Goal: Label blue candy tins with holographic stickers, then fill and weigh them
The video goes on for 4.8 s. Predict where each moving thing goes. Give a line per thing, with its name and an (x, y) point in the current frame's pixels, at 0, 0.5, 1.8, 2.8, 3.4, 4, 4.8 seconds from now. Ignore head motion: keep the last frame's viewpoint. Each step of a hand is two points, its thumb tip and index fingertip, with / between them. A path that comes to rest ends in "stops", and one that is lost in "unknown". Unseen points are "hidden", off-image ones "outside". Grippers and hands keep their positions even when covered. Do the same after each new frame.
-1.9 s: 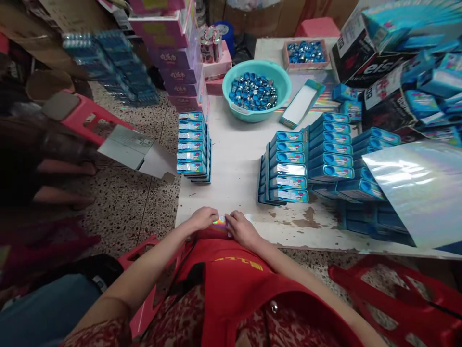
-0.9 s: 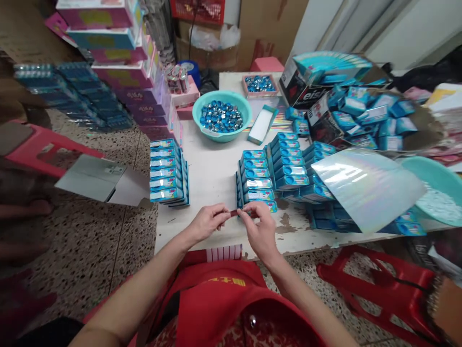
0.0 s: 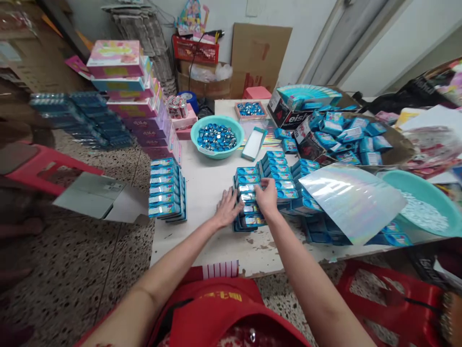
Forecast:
holographic sticker sheet: (212, 271) (195, 266) (208, 267) (192, 267) (200, 265) stops
holographic sticker strip: hidden hidden hidden hidden hidden (238, 176) (245, 170)
left hand: (244, 201)/(237, 189) (191, 257)/(190, 265) (235, 176)/(237, 173) (185, 261)/(184, 267) (186, 253)/(186, 259) (230, 178)/(232, 177) (236, 174)/(229, 170)
right hand: (258, 182)/(263, 178) (200, 265)/(193, 259) (248, 174)/(249, 177) (195, 263)/(188, 254) (197, 265)/(194, 268) (243, 175)/(245, 177) (249, 168)/(251, 165)

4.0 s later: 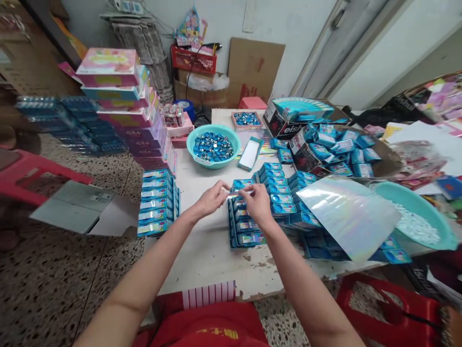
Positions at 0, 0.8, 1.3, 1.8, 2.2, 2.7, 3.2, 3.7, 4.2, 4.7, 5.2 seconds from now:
holographic sticker sheet: (199, 297) (199, 297) (199, 297) (199, 297) (182, 297) (205, 293) (211, 288) (210, 290) (221, 295) stops
row of six blue boxes: (247, 214) (248, 216) (211, 218) (141, 195) (144, 189) stops
holographic sticker strip: (245, 212) (245, 212) (210, 199) (142, 180) (145, 176) (145, 176) (145, 176) (145, 176) hidden hidden hidden
holographic sticker strip: (245, 195) (245, 195) (210, 185) (145, 169) (147, 164) (147, 164) (147, 164) (147, 164) hidden hidden hidden
holographic sticker strip: (235, 193) (242, 185) (210, 172) (146, 159) (148, 155) (148, 155) (148, 155) (148, 155) hidden hidden hidden
holographic sticker strip: hidden hidden hidden hidden hidden hidden hidden (204, 289) (229, 255) (237, 252) (243, 240)
left hand: (227, 195)/(229, 193) (233, 190)/(226, 184) (192, 202)/(196, 189) (113, 178)/(145, 180) (172, 287)/(171, 290) (186, 285)/(184, 295) (191, 279)/(191, 284) (194, 273)/(196, 271) (224, 254)/(224, 246) (236, 254)/(233, 253) (229, 240)/(231, 234)
right hand: (240, 192)/(242, 194) (246, 183)/(248, 180) (228, 195)/(222, 189) unknown

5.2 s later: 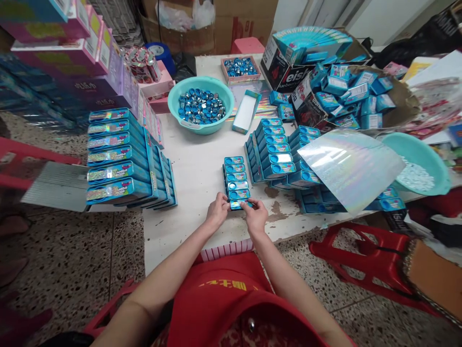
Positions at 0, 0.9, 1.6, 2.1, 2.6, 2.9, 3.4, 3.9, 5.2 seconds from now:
holographic sticker sheet: (222, 251) (212, 247) (217, 248) (219, 252) (219, 252) (219, 252) (215, 249) (217, 249) (220, 252)
holographic sticker strip: hidden hidden (198, 251) (226, 201) (236, 195) stops
left hand: (226, 205)/(227, 200) (193, 246)/(191, 251) (193, 240)/(194, 244) (223, 203)/(223, 204) (226, 197)/(225, 192) (234, 210)/(229, 200) (189, 252)/(187, 255) (190, 245)/(189, 248) (227, 190)/(226, 186)
right hand: (243, 202)/(247, 200) (202, 250)/(194, 241) (200, 250)/(200, 253) (231, 198)/(232, 200) (242, 193)/(247, 190) (245, 192)/(250, 189) (198, 255)/(190, 247) (192, 252)/(189, 251) (241, 183)/(247, 180)

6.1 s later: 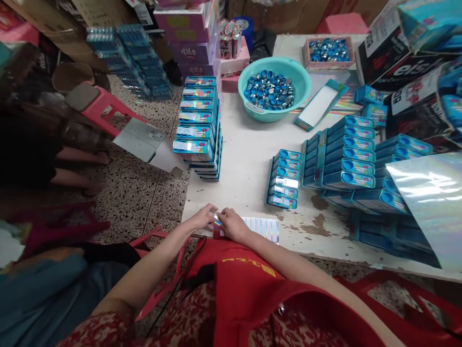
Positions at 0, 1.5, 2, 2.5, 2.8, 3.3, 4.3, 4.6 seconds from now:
holographic sticker sheet: (245, 228) (246, 231) (246, 231) (246, 231) (255, 233) (259, 244) (336, 300) (334, 303)
holographic sticker strip: hidden (275, 182) (282, 168) (284, 169) (288, 170) (288, 170) hidden hidden
left hand: (219, 220)/(218, 211) (272, 182)/(270, 184) (274, 166)/(277, 163) (280, 174)/(273, 167) (240, 225)/(236, 227) (242, 263)/(256, 256) (286, 249)/(273, 234) (320, 264)/(313, 245)
right hand: (221, 224)/(216, 217) (285, 181)/(284, 183) (291, 168)/(293, 168) (293, 169)/(292, 167) (285, 228)/(286, 219) (288, 258)/(291, 236) (360, 295)/(345, 275) (373, 304)/(356, 281)

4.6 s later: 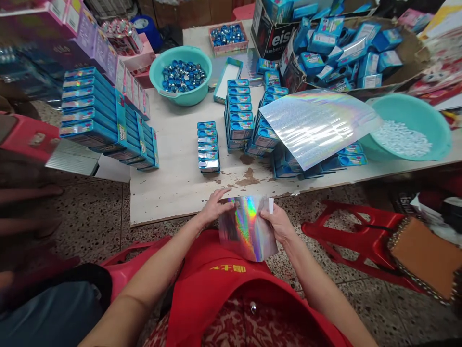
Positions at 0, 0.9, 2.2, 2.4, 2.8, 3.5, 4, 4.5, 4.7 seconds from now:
holographic sticker sheet: (248, 227) (239, 233) (240, 238) (248, 231) (247, 224) (257, 235) (260, 242) (256, 237) (259, 227)
left hand: (234, 204)/(233, 193) (240, 210)/(240, 207) (236, 214)/(238, 216) (241, 212)/(235, 211) (243, 200)/(241, 204) (256, 214)/(255, 214) (263, 218)/(262, 221) (247, 219)/(237, 217) (231, 217)/(227, 204)
right hand: (259, 212)/(259, 205) (257, 219)/(265, 216) (261, 227)/(261, 224) (273, 227)/(270, 222) (276, 219)/(279, 225) (274, 230)/(276, 237) (277, 233)/(290, 219) (289, 237)/(285, 237) (292, 237)/(289, 234)

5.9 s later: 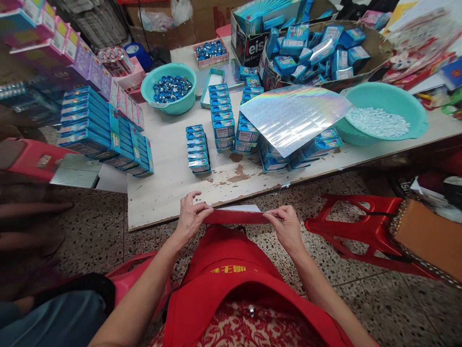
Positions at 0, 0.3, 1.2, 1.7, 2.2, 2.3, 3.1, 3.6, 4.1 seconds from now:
holographic sticker sheet: (235, 214) (226, 220) (180, 205) (184, 196) (181, 198) (180, 198) (175, 189) stops
holographic sticker strip: hidden hidden hidden hidden (204, 188) (204, 189) (187, 152) (189, 136) (194, 139)
left hand: (210, 208)/(210, 210) (222, 215)/(221, 220) (157, 198)/(161, 202) (198, 187)/(200, 189) (199, 186)/(201, 190) (200, 186)/(201, 190) (182, 150)/(185, 151) (183, 136)/(185, 134) unknown
right hand: (267, 211)/(267, 212) (226, 217)/(226, 215) (207, 194)/(204, 193) (209, 186)/(207, 185) (206, 197)/(203, 193) (205, 196)/(205, 194) (190, 147)/(193, 151) (194, 134)/(195, 133) (196, 135)/(202, 131)

